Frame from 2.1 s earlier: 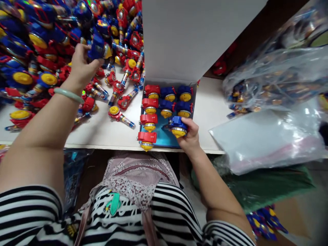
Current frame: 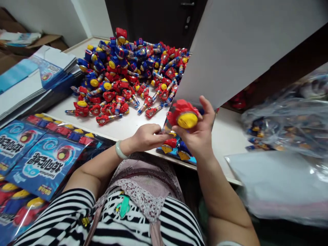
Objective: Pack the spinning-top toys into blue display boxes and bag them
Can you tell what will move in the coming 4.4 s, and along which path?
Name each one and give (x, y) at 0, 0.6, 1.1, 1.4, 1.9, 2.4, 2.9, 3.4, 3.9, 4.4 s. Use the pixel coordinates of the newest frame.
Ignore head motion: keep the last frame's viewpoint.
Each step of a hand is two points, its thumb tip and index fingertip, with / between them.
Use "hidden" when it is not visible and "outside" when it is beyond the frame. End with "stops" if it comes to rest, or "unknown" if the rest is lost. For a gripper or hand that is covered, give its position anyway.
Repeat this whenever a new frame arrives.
red spinning-top toy: (184, 116) (211, 145) (207, 144) (205, 144) (205, 144) (205, 144) (205, 144) (205, 144) (205, 144) hidden
red spinning-top toy: (151, 112) (153, 113) (135, 107) (155, 113) (245, 170) (215, 165) (215, 165) (212, 163) (204, 153) (204, 153)
blue display box: (183, 135) (183, 135) (183, 135) (183, 135) (183, 135) (183, 135) (183, 135) (183, 135) (183, 135) (197, 131)
left hand: (165, 143)/(173, 140) (153, 117)/(153, 110) (139, 108)/(139, 102) (157, 108)/(160, 105) (196, 143)/(203, 132) (182, 153)/(189, 145) (186, 151)/(191, 145) (189, 139)/(192, 141) (189, 85)/(193, 79) (193, 109)/(195, 99)
right hand: (172, 126)/(197, 96) (206, 150)/(223, 141) (201, 148)/(208, 136) (207, 152)/(221, 133) (216, 167)/(250, 159) (202, 163)/(225, 167) (207, 167)/(220, 163) (203, 165)/(213, 158) (260, 140)/(269, 122) unknown

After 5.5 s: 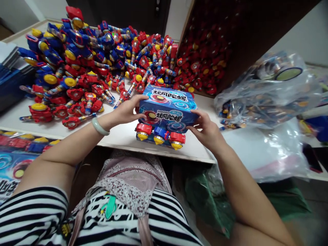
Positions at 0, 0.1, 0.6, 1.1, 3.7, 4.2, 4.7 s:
blue display box: (167, 115) (167, 113) (164, 117) (155, 129) stops
clear plastic bag: (266, 152) (266, 152) (266, 152) (266, 152) (250, 154) (245, 147) (225, 121)
left hand: (145, 116)/(148, 100) (144, 116)/(146, 100) (141, 121)/(145, 111) (130, 105)/(133, 91) unknown
right hand: (188, 128)/(189, 111) (187, 128)/(189, 112) (182, 135)/(181, 124) (190, 145)/(196, 130) (245, 153)/(248, 158) unknown

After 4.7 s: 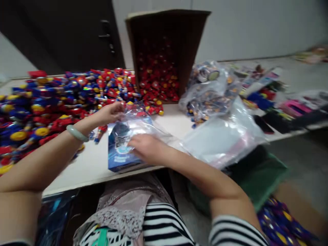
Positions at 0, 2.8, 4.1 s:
clear plastic bag: (146, 130) (130, 104) (127, 107)
right hand: (128, 149)/(127, 146) (154, 125)/(155, 124) (162, 138)/(158, 136)

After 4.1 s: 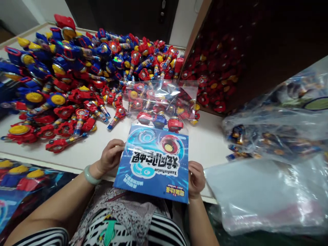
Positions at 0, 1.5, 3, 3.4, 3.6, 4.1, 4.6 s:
blue display box: (155, 159) (153, 153) (144, 167) stops
clear plastic bag: (161, 113) (152, 134) (148, 160) (149, 158) (148, 160) (148, 166) (141, 182)
left hand: (122, 147)/(124, 146) (116, 160)/(114, 162) (110, 181)/(111, 180) (109, 183)/(112, 180) (113, 186)/(114, 184) (94, 187)/(93, 181) (76, 198)/(81, 189)
right hand: (188, 167)/(185, 165) (175, 173)/(174, 169) (189, 213)/(178, 202) (168, 198)/(166, 193) (165, 201)/(163, 199) (175, 214)/(178, 206) (187, 244)/(187, 241)

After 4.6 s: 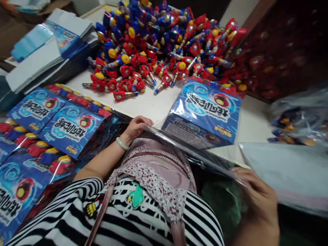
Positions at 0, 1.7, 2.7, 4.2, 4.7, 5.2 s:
blue display box: (205, 113) (205, 113) (205, 113) (206, 107) (214, 108) (205, 105)
clear plastic bag: (201, 123) (180, 118) (199, 124) (206, 107) (214, 108) (205, 105)
left hand: (148, 124)/(146, 124) (145, 125)/(143, 121) (152, 132)/(157, 121) (174, 111)/(172, 108) (192, 93)/(194, 90) (162, 93)/(163, 94)
right hand: (233, 179)/(233, 178) (267, 214)/(269, 222) (231, 173)/(218, 158) unknown

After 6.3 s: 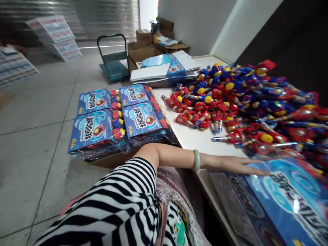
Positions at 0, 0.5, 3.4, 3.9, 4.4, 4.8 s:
blue display box: (229, 147) (162, 70) (213, 55) hidden hidden hidden
clear plastic bag: (231, 148) (168, 74) (216, 54) hidden hidden hidden
blue and white folding box blank: (165, 66) hidden hidden hidden outside outside

